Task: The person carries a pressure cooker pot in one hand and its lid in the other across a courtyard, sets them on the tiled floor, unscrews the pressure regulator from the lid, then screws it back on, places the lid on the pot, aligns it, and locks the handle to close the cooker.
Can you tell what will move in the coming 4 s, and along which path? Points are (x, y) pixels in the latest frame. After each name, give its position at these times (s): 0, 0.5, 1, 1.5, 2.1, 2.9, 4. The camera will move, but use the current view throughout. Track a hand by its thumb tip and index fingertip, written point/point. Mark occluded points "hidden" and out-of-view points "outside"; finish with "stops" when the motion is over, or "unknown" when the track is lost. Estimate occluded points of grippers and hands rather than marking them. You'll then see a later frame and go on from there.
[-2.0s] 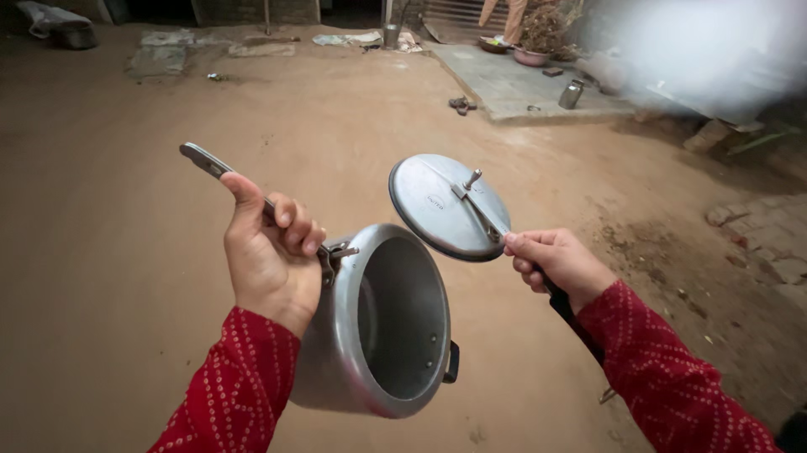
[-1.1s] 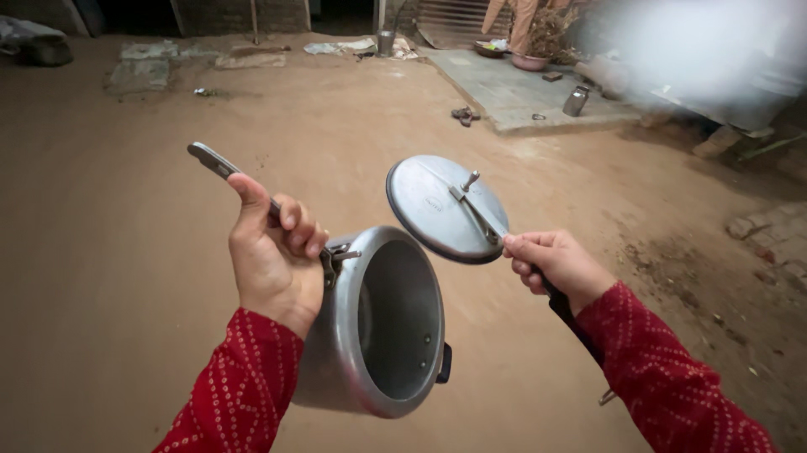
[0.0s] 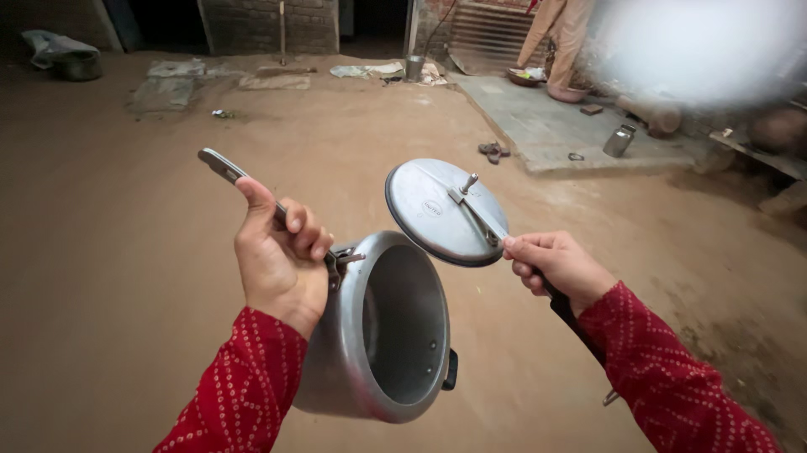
aluminium pressure cooker pot: (375, 327) (348, 253) (330, 198) (372, 169) (382, 145) (376, 104) (373, 68)
pressure cooker lid with black handle: (446, 213) (424, 171) (409, 144) (433, 119) (431, 106) (427, 79) (414, 50)
left hand: (230, 179)/(281, 227) (242, 125)/(278, 167) (244, 80)/(275, 124) (294, 62)/(319, 100) (307, 55)/(331, 87) (316, 17)/(334, 52) outside/(338, 22)
right hand: (509, 242)/(510, 261) (474, 196)/(475, 212) (456, 167)/(456, 182) (478, 139)/(480, 153) (471, 121)/(473, 133) (462, 95)/(464, 107) (442, 63)/(445, 73)

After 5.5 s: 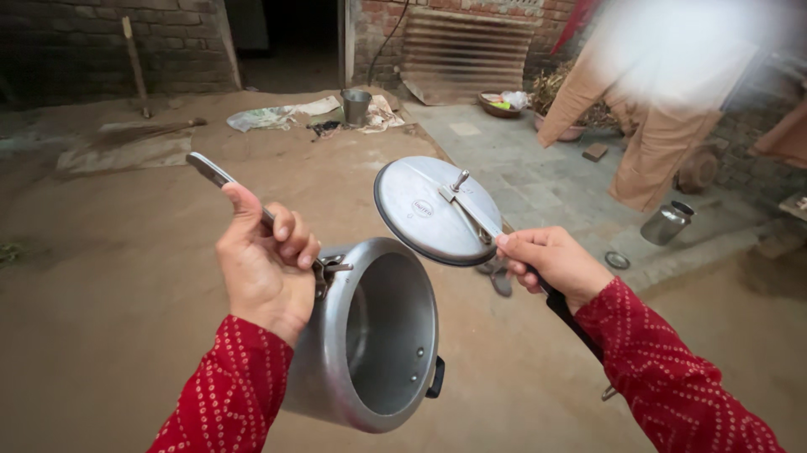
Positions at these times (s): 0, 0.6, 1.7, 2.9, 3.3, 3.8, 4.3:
aluminium pressure cooker pot: (363, 335) (391, 231) (364, 145) (349, 87) (339, 59) (341, 34) (362, 18)
pressure cooker lid with black handle: (438, 210) (441, 154) (411, 108) (393, 69) (386, 48) (387, 28) (401, 16)
left hand: (218, 185)/(267, 231) (287, 117)/(321, 155) (276, 47)/(304, 84) outside/(295, 29) outside/(294, 9) outside outside
right hand: (503, 242)/(504, 262) (491, 175)/(494, 191) (454, 126)/(455, 138) (427, 84)/(428, 95) (416, 61)/(417, 72) (416, 41)/(416, 51) (427, 27)/(430, 37)

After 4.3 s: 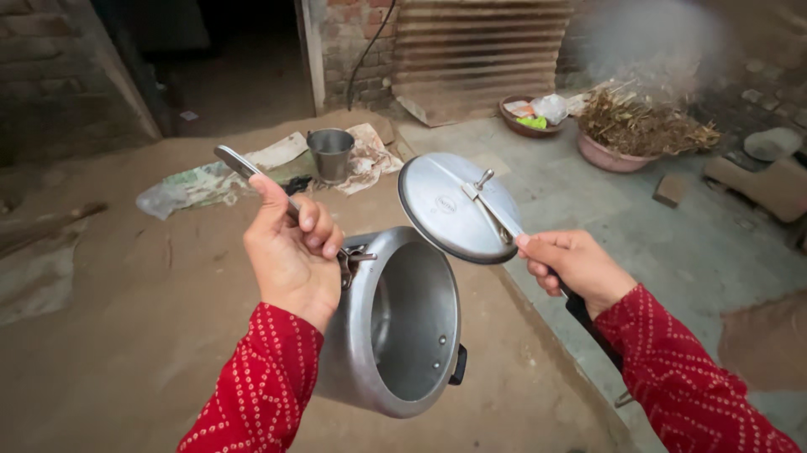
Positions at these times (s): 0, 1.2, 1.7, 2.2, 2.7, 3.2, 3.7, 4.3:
aluminium pressure cooker pot: (387, 323) (410, 115) (432, 77) (475, 53) (502, 29) (520, 10) (547, 13) (571, 18)
pressure cooker lid with black handle: (459, 208) (468, 98) (487, 70) (523, 45) (554, 31) (580, 18) (610, 20) (634, 29)
left hand: (248, 176)/(295, 223) (349, 31)/(368, 64) (390, 6)/(402, 32) outside/(447, 10) outside outside outside outside
right hand: (521, 242)/(526, 262) (500, 117)/(503, 131) (515, 87)/(517, 99) (549, 61)/(550, 73) (574, 45)/(574, 55) (591, 30)/(589, 41) (621, 31)/(617, 43) (643, 39)/(640, 48)

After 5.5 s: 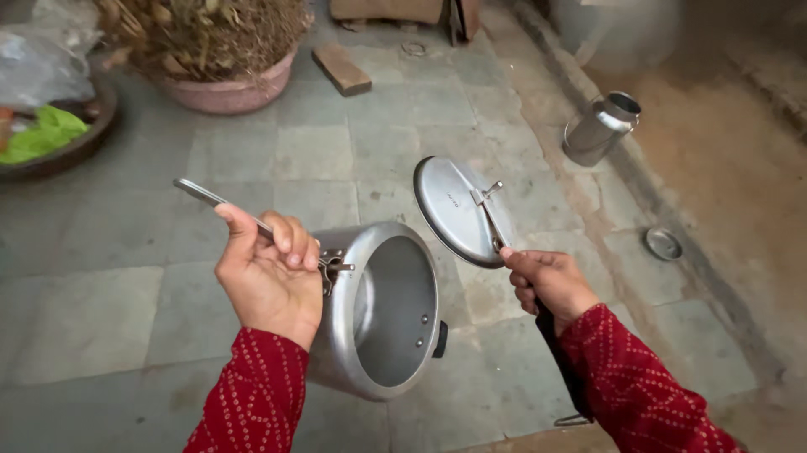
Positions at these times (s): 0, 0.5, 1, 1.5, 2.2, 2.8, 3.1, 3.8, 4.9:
aluminium pressure cooker pot: (375, 311) (368, 329) (364, 335) (369, 323) (351, 315) (338, 314) (337, 313) (334, 312) (344, 319)
pressure cooker lid with black handle: (462, 211) (437, 269) (434, 281) (435, 285) (435, 288) (427, 295) (428, 294) (429, 302) (429, 302)
small metal pressure regulator: hidden hidden hidden hidden hidden hidden hidden (418, 322) (411, 338)
left hand: (210, 206)/(271, 254) (283, 258)/(311, 281) (285, 265)/(310, 287) (290, 264)/(315, 282) (243, 280)/(275, 286) (231, 303)/(255, 305) (256, 297)/(260, 303) (264, 316)/(271, 319) (274, 344)/(279, 340)
right hand: (504, 252)/(512, 271) (457, 293)/(460, 304) (450, 301)/(453, 310) (446, 303)/(447, 314) (445, 307)/(445, 318) (437, 315)/(436, 321) (449, 309)/(454, 311) (420, 328)/(419, 317) (339, 368)/(348, 351)

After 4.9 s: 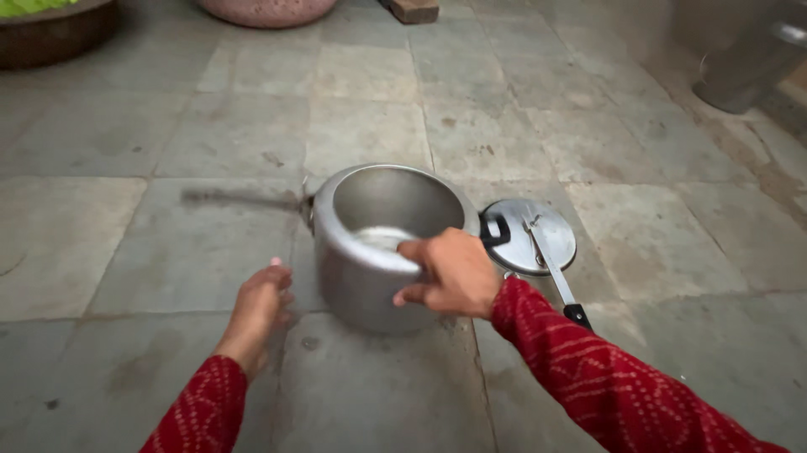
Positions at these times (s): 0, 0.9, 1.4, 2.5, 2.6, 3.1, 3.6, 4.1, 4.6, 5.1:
aluminium pressure cooker pot: (393, 245) (384, 173) (381, 161) (385, 180) (391, 180) (378, 171) (371, 165) (346, 106) (355, 106) (342, 178)
left hand: (275, 265)/(284, 272) (214, 163)/(273, 174) (231, 141)/(272, 144) (214, 141)/(264, 138) (206, 139)/(267, 142) (242, 170)/(308, 194) (240, 182)/(299, 200) (193, 146)/(268, 154) (212, 166)/(268, 164) (274, 252)/(310, 248)
right hand: (398, 302)/(415, 273) (480, 180)/(433, 176) (470, 187)/(423, 180) (449, 208)/(412, 199) (462, 209)/(417, 203) (430, 209)/(395, 204) (433, 193)/(399, 182) (440, 136)/(400, 137) (457, 131)/(412, 133) (460, 150)/(400, 156)

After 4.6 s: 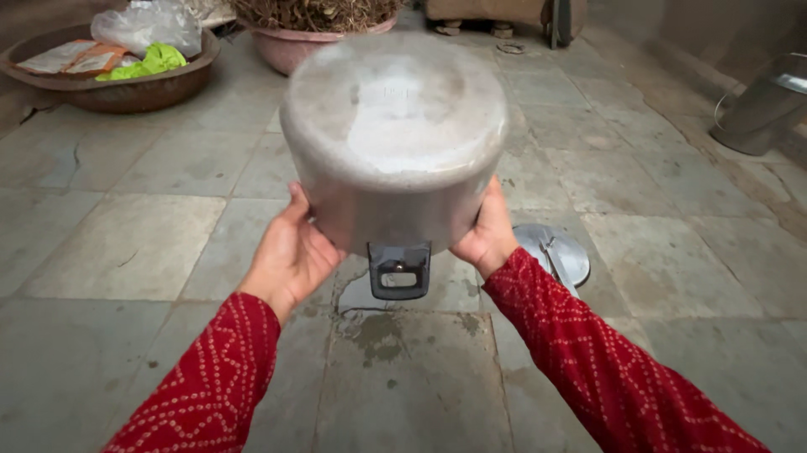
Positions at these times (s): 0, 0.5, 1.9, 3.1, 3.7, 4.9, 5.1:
aluminium pressure cooker pot: (395, 143) (382, 202) (390, 215) (412, 183) (404, 204) (400, 200) (401, 187)
left hand: (293, 183)/(331, 184) (328, 257)/(355, 257) (386, 275)/(386, 252) (302, 192)/(335, 188) (330, 236)/(357, 228) (325, 223)/(364, 215) (320, 207)/(360, 194)
right hand: (478, 160)/(442, 162) (480, 173)/(432, 179) (459, 230)/(430, 202) (503, 185)/(441, 193) (474, 218)/(447, 211) (474, 197)/(448, 192) (483, 188)/(454, 182)

